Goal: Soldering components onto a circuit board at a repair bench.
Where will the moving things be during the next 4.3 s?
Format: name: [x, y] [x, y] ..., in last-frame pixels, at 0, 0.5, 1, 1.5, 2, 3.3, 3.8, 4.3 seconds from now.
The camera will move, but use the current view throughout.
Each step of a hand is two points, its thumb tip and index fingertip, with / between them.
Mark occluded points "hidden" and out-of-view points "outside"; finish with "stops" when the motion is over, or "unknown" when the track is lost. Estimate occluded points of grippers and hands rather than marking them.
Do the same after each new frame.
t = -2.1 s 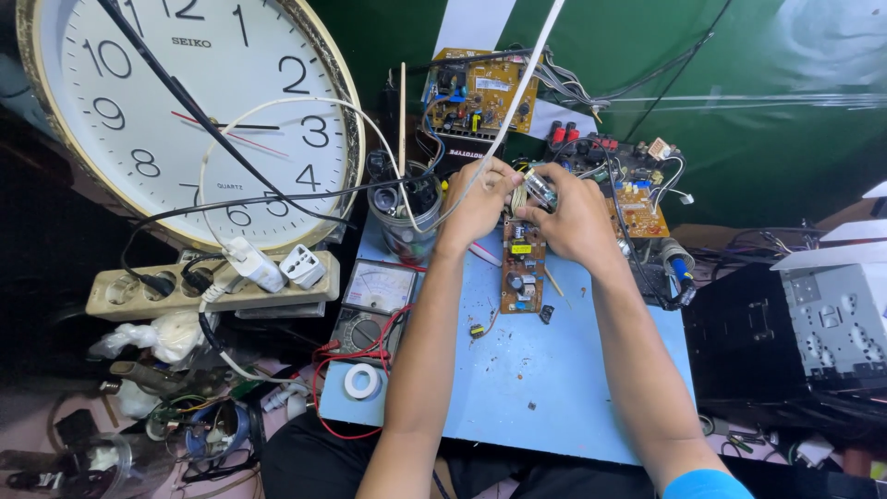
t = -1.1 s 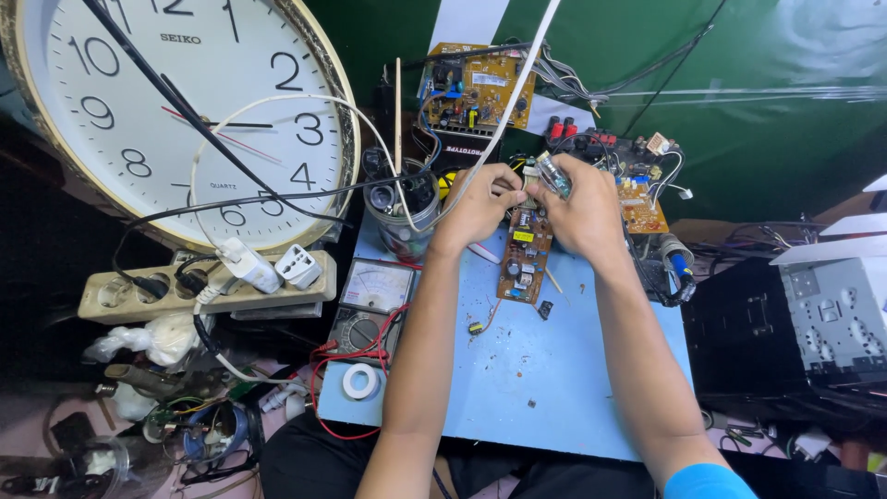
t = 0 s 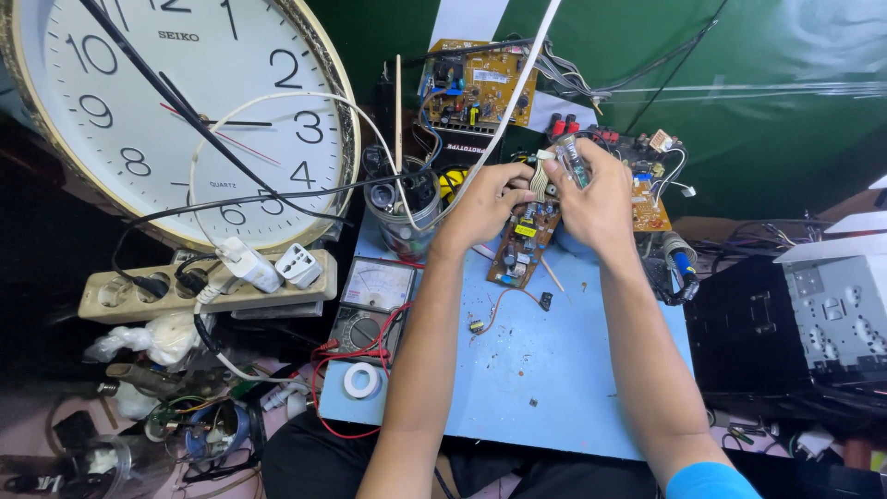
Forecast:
left hand: [534, 191]/[546, 185] [527, 187]/[542, 191] [526, 186]/[540, 181] [530, 191]/[534, 185] [530, 193]/[530, 188] [523, 196]/[537, 188] [535, 188]/[546, 156] [534, 187]/[552, 155]
right hand: [555, 161]/[554, 157] [546, 164]/[546, 160] [546, 166]/[548, 158] [540, 167]/[542, 160] [542, 170]/[539, 165] [539, 187]/[538, 187] [542, 166]/[543, 160] [540, 174]/[541, 169]

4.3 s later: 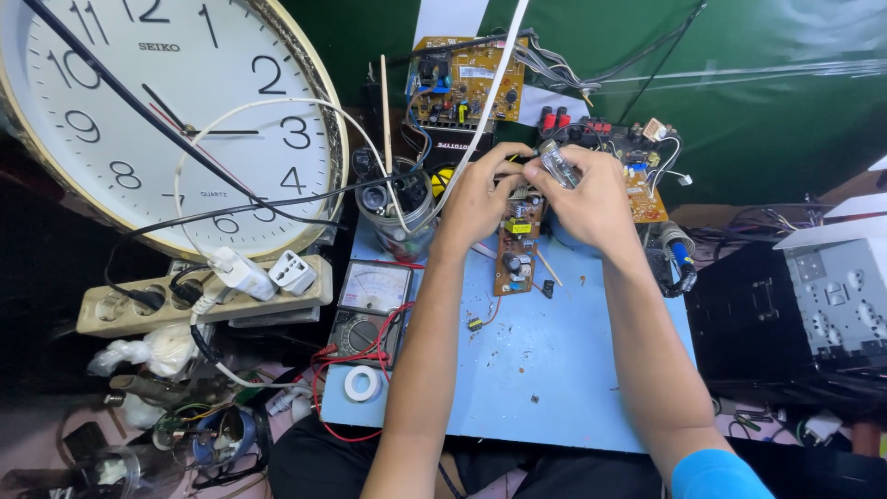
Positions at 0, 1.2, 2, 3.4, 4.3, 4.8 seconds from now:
clear-handled screwdriver: [559, 166] [551, 180] [550, 186] [546, 185] [543, 184] [552, 179]
left hand: [523, 182]/[539, 149] [516, 192]/[533, 164] [515, 198]/[531, 155] [514, 210]/[529, 155] [514, 208]/[529, 155] [514, 201]/[521, 188]
right hand: [528, 169]/[529, 163] [529, 185]/[541, 197] [513, 221]/[548, 205] [523, 207]/[531, 185] [517, 205]/[532, 174] [521, 209]/[532, 173]

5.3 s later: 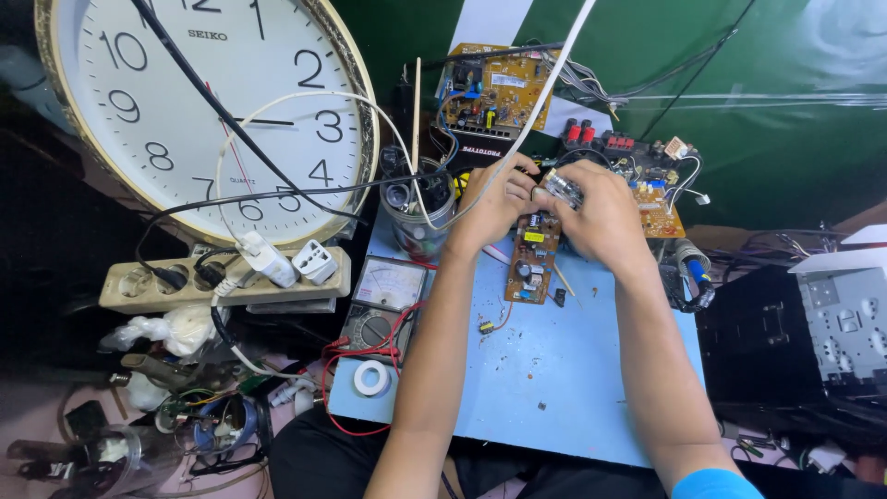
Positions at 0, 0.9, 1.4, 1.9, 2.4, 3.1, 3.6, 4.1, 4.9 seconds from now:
clear-handled screwdriver: [563, 190] [583, 176] stops
left hand: [529, 207]/[540, 173] [541, 212]/[556, 175] [540, 205]/[559, 166] [537, 208]/[542, 167] [537, 213]/[541, 159] [541, 213]/[544, 151] [546, 205]/[549, 151] [555, 198]/[551, 184] [549, 191]/[550, 185]
right hand: [546, 198]/[553, 182] [559, 177]/[557, 182] [563, 171]/[564, 175] [554, 180]/[566, 183] [554, 179]/[555, 168] [551, 176]/[554, 168] [556, 178]/[559, 174] [559, 174]/[567, 180] [553, 169]/[561, 171]

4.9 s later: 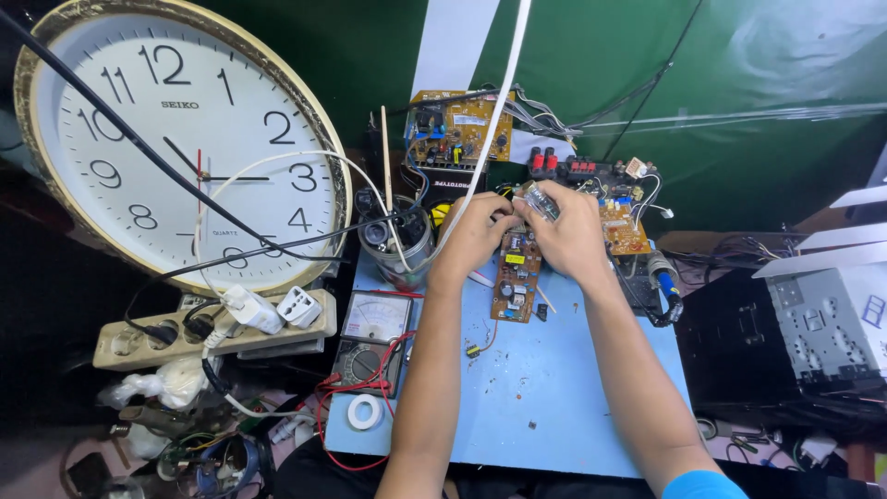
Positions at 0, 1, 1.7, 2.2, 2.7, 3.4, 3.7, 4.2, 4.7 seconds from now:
clear-handled screwdriver: [542, 204] [531, 200] [571, 205] [562, 202] [563, 205] [565, 210] [559, 211] [567, 207] [552, 216]
right hand: [516, 201]/[523, 202] [511, 192]/[520, 186] [567, 193]/[565, 192] [556, 195]/[551, 200] [555, 196]/[548, 204] [557, 199]/[550, 206] [550, 201]/[544, 208] [559, 196]/[551, 202] [533, 221]/[537, 222]

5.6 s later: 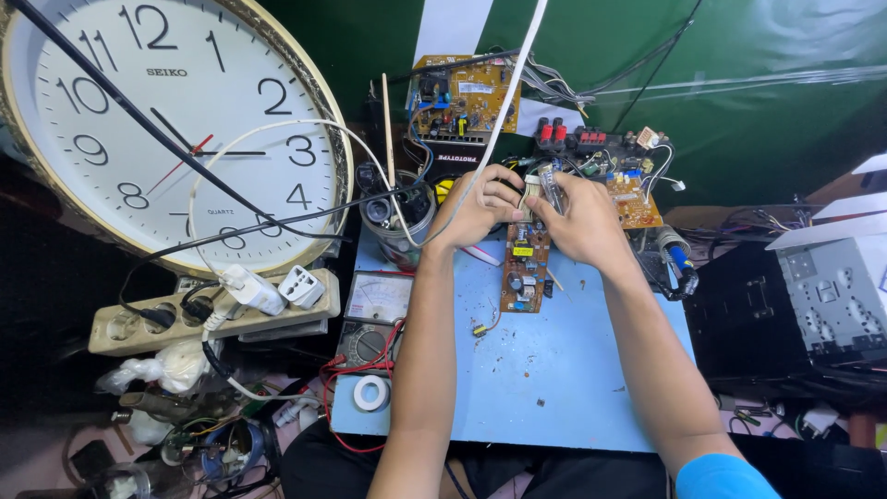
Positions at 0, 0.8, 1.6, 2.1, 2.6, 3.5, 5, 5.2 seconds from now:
narrow brown circuit board with ribbon cable: [525, 268] [527, 271] [530, 271] [527, 256] [517, 248] [515, 250] [521, 247] [516, 253]
clear-handled screwdriver: [552, 191] [555, 191] [553, 191] [561, 184] [575, 187] [567, 195] [559, 191] [553, 197]
left hand: [522, 219]/[525, 186] [523, 215]/[526, 201] [530, 221]/[528, 197] [536, 221]/[530, 182] [528, 193]/[524, 190] [508, 185]/[504, 181] [507, 211]/[493, 182] [504, 215]/[501, 200]
right hand: [536, 196]/[553, 212] [540, 206]/[546, 199] [534, 205]/[554, 206] [538, 194]/[559, 202] [554, 199]/[553, 189] [540, 202]/[544, 183] [535, 214]/[541, 178] [528, 224]/[535, 196]

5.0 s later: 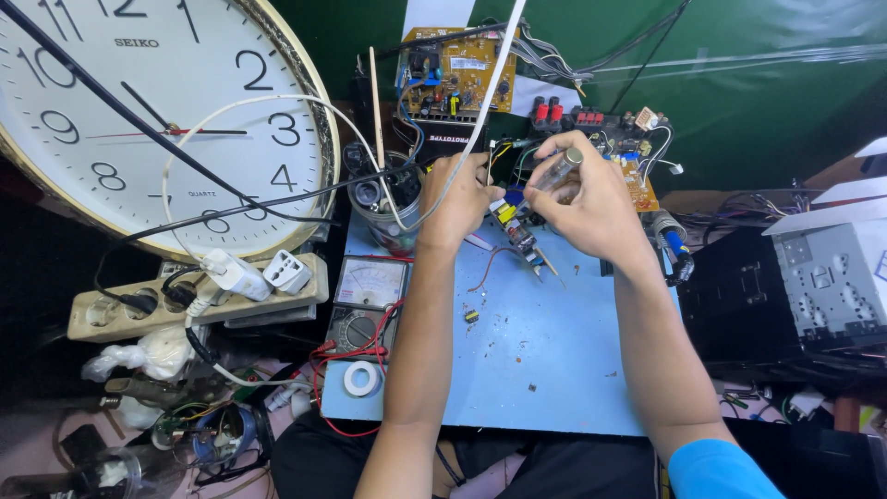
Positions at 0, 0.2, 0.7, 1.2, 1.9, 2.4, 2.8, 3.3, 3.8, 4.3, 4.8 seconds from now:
narrow brown circuit board with ribbon cable: [516, 231] [510, 237] [505, 234] [506, 230] [506, 236] [507, 240] [509, 241] [514, 236] [509, 232] [503, 227] [521, 205]
clear-handled screwdriver: [556, 173] [549, 179] [526, 202] [525, 203] [524, 201] [520, 203] [518, 200] [540, 162] [544, 171] [541, 178] [570, 162]
left hand: [502, 194]/[487, 163] [498, 198]/[496, 182] [497, 185]/[495, 164] [489, 170]/[493, 146] [482, 165]/[481, 167] [482, 164]/[484, 166] [487, 162]/[489, 159] [506, 153]/[512, 145] [520, 151]/[522, 134] [523, 151]/[517, 129] [534, 207]/[530, 166]
right hand: [530, 196]/[538, 159] [523, 207]/[531, 178] [508, 222]/[508, 207] [506, 221]/[508, 206] [501, 222]/[505, 207] [500, 227]/[503, 212] [501, 227]/[503, 210] [530, 185]/[535, 176] [538, 197]/[537, 186] [526, 209]/[549, 211] [545, 188]/[572, 196]

